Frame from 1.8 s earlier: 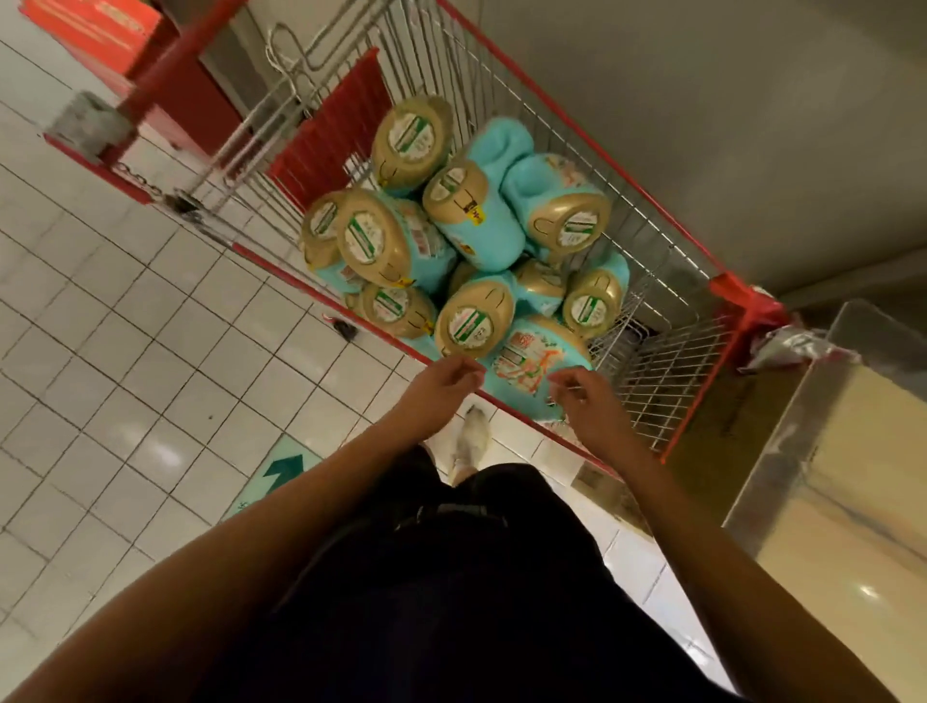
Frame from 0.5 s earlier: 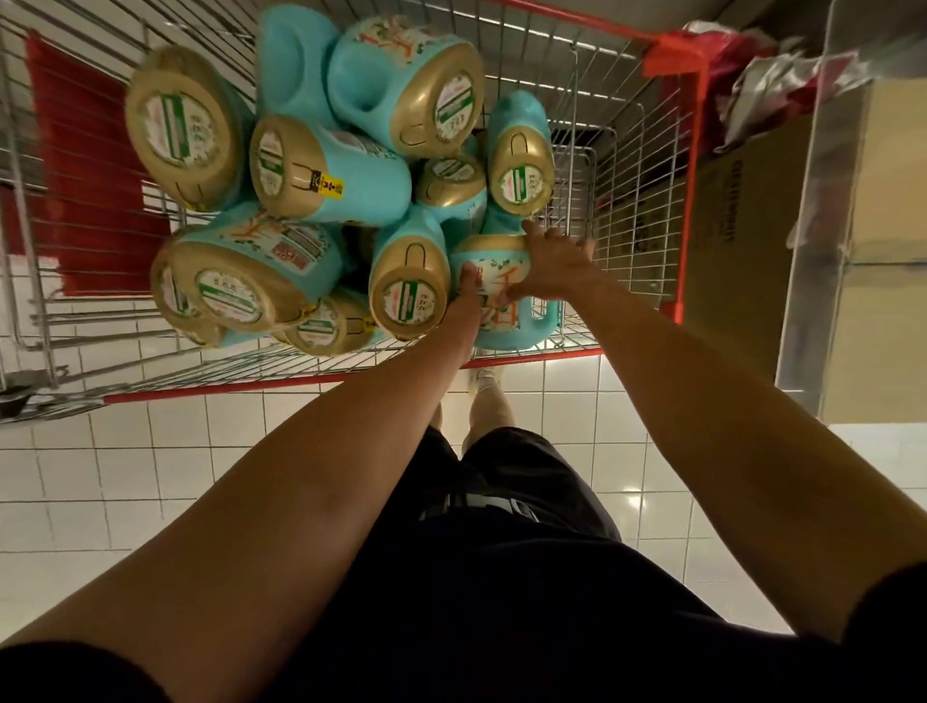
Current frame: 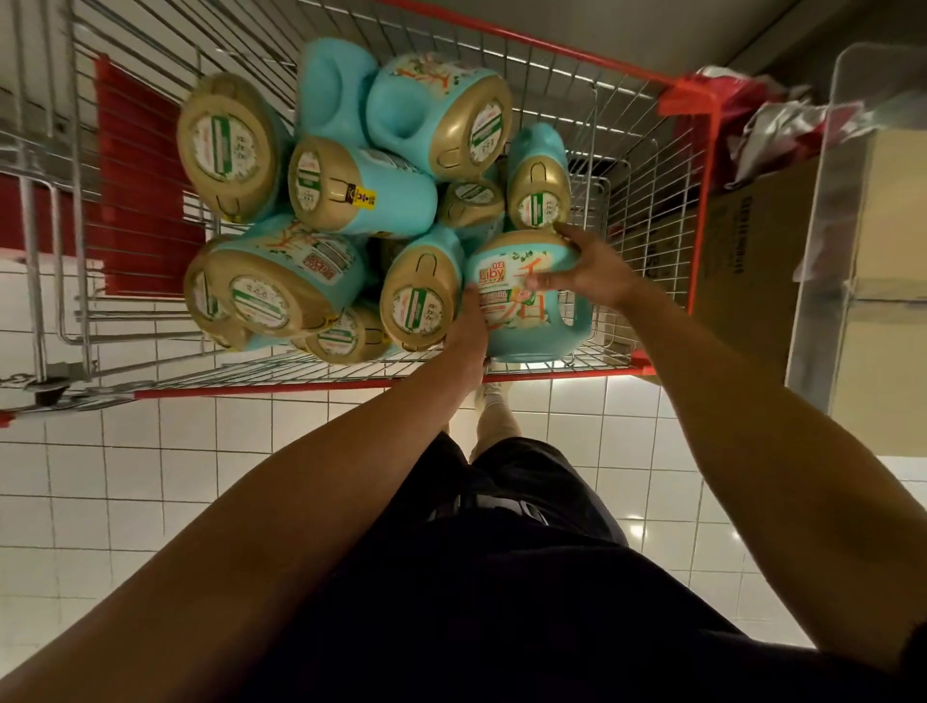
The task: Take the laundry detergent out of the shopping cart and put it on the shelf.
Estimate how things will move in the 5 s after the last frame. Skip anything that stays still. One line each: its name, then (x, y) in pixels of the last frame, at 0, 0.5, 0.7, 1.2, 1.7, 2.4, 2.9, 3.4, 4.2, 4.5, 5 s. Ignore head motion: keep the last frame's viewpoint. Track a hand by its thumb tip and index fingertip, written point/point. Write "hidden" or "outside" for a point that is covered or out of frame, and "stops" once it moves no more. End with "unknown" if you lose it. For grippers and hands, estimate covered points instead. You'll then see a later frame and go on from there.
teal laundry detergent jug with gold lid: (527, 296) (534, 306) (547, 321) (686, 421) outside outside outside outside outside outside outside
left hand: (472, 282)/(495, 303) (490, 284)/(508, 311) (499, 299)/(517, 310) (656, 355)/(665, 360) outside/(920, 563) outside outside outside outside outside outside
right hand: (529, 290)/(543, 239) (550, 282)/(586, 236) (612, 279)/(632, 246) (820, 430)/(717, 386) outside outside outside outside outside outside outside

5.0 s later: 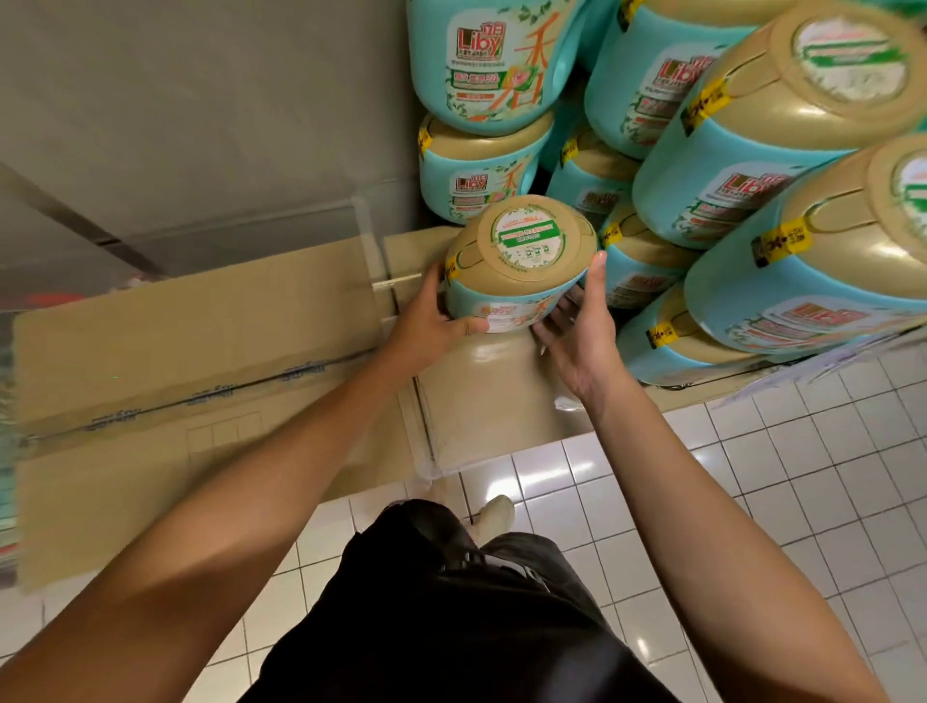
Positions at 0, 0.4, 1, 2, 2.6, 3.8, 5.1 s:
teal laundry detergent jug with gold lid: (519, 264) (517, 230) (511, 222) stops
left hand: (495, 326)/(466, 256) (485, 296)/(453, 225) (456, 304)/(437, 272) outside outside outside outside
right hand: (592, 253)/(551, 264) (561, 243)/(533, 254) (561, 286)/(532, 294) (474, 659)/(455, 662) outside outside outside

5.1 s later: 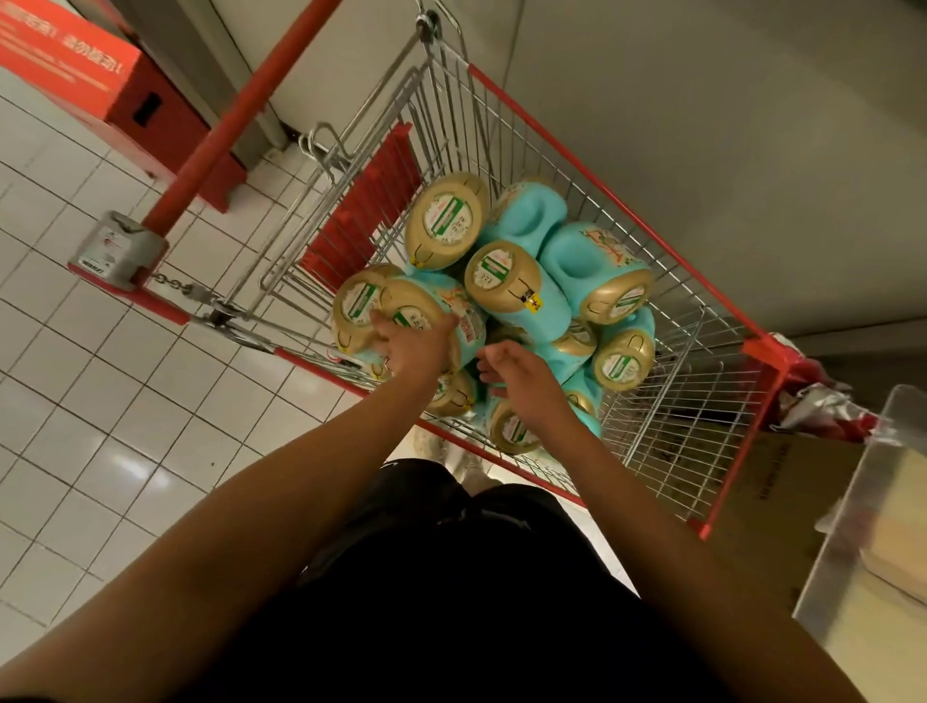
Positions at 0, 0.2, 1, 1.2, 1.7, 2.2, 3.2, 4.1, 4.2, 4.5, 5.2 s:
teal laundry detergent jug with gold lid: (429, 317) (423, 323) (514, 417) (541, 425) (578, 537) outside outside outside outside outside outside
left hand: (459, 313)/(374, 312) (445, 324)/(365, 304) (506, 383)/(497, 318) (520, 365)/(509, 332) (580, 505)/(593, 513) outside outside outside outside outside outside
right hand: (490, 350)/(477, 357) (513, 346)/(498, 353) (578, 368)/(533, 359) (620, 385)/(570, 383) (675, 576)/(617, 520) outside outside outside outside outside outside

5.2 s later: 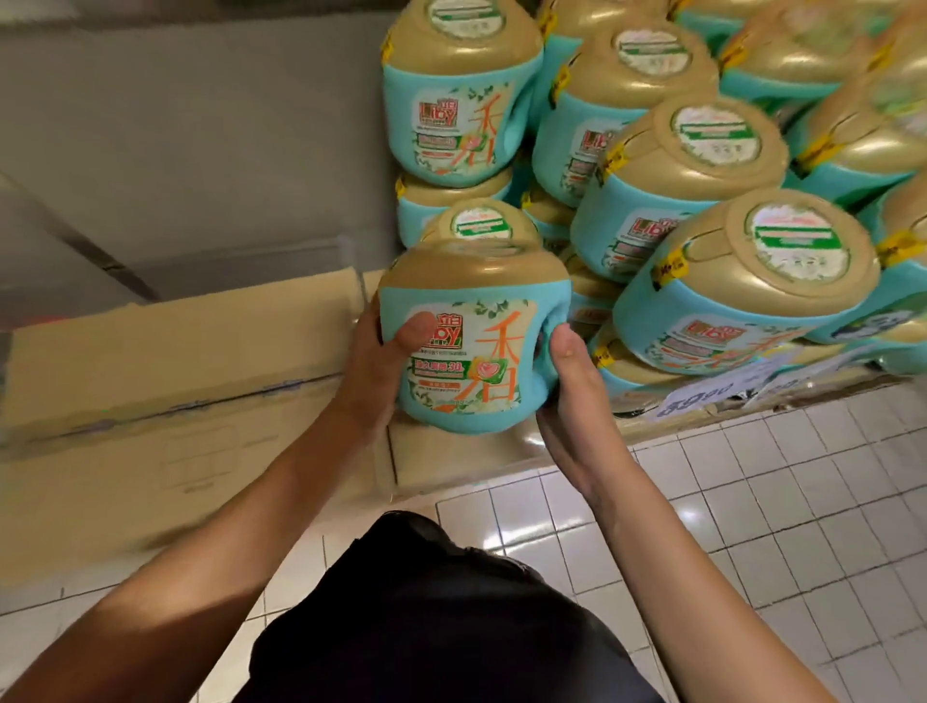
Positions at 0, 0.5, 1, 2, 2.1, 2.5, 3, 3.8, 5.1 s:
teal laundry detergent jug with gold lid: (475, 338) (494, 185) (503, 178) (484, 166) (484, 166) (484, 166) (484, 166) hidden hidden
left hand: (441, 314)/(434, 298) (456, 168)/(434, 146) (466, 190)/(444, 152) (421, 296)/(408, 260) (406, 330)/(400, 301) (376, 551)/(387, 535) outside outside outside
right hand: (544, 326)/(528, 324) (488, 254)/(533, 220) (493, 250)/(551, 205) (480, 316)/(517, 274) (486, 347)/(513, 302) (519, 524)/(507, 487) outside outside outside

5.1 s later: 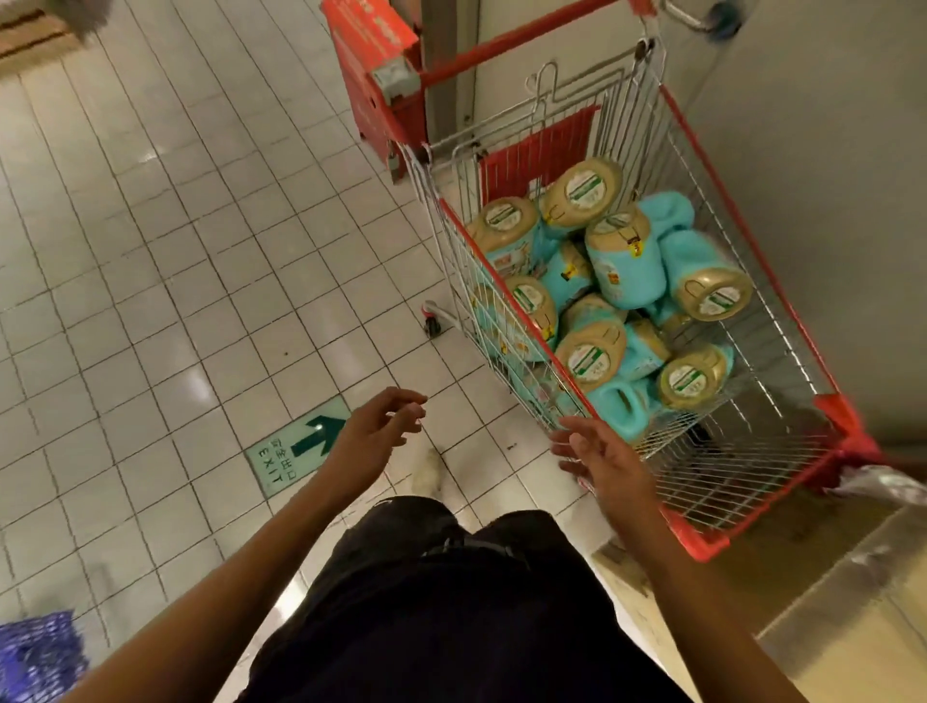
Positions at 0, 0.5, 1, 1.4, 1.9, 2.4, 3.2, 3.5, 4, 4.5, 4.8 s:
teal laundry detergent jug with gold lid: (626, 257) (626, 257) (628, 251) (619, 263) (613, 266) (588, 234) (563, 253) (587, 293) (647, 454) outside outside
left hand: (410, 405)/(424, 402) (527, 291)/(535, 294) (618, 228)/(607, 229) (635, 209)/(600, 226) (623, 222)/(594, 223) (580, 161)/(571, 179) (585, 132)/(591, 188) (609, 184)/(612, 243) (716, 395)/(690, 435) outside outside
right hand: (575, 441)/(561, 427) (621, 345)/(612, 338) (663, 278)/(658, 279) (663, 262)/(646, 276) (658, 269)/(635, 271) (617, 239)/(626, 242) (629, 209)/(590, 233) (640, 314)/(602, 304) (707, 524)/(679, 476) outside outside

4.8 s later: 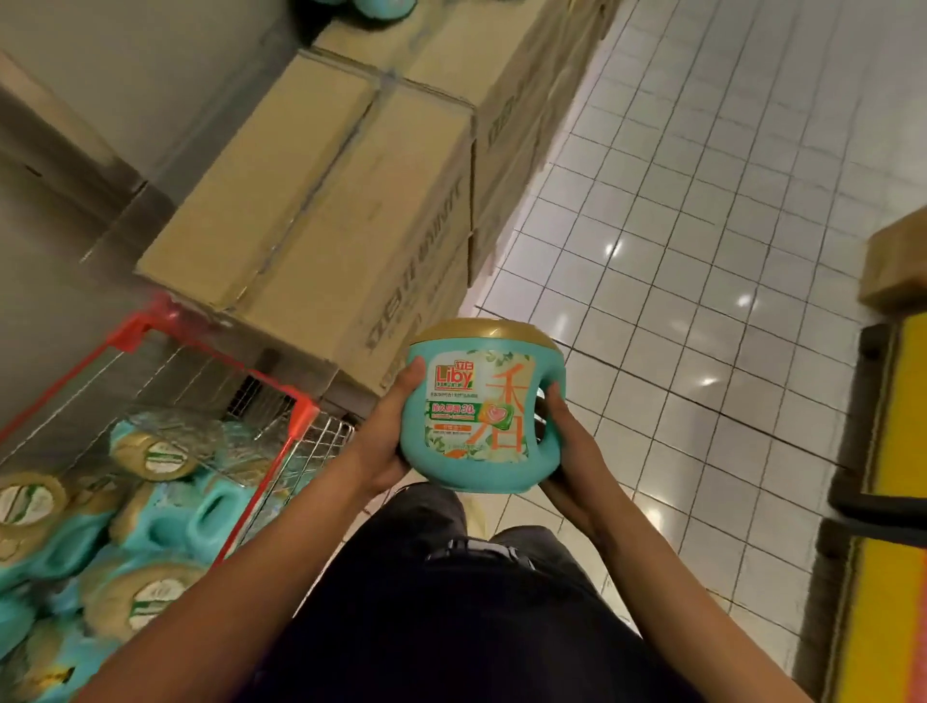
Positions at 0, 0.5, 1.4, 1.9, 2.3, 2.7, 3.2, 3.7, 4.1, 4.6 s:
teal laundry detergent jug with gold lid: (481, 406) (552, 321) (578, 187) (532, 131) (487, 93) (468, 98) (428, 70) (408, 50) (427, 29) (427, 29)
left hand: (437, 363)/(470, 373) (526, 213)/(554, 241) (600, 19)/(601, 81) outside/(548, 5) outside outside outside outside (450, 31)/(424, 38) (477, 334)/(467, 331)
right hand: (545, 388)/(508, 396) (626, 269)/(586, 279) (670, 75)/(634, 102) outside/(577, 21) outside outside outside outside outside (429, 204)/(430, 231)

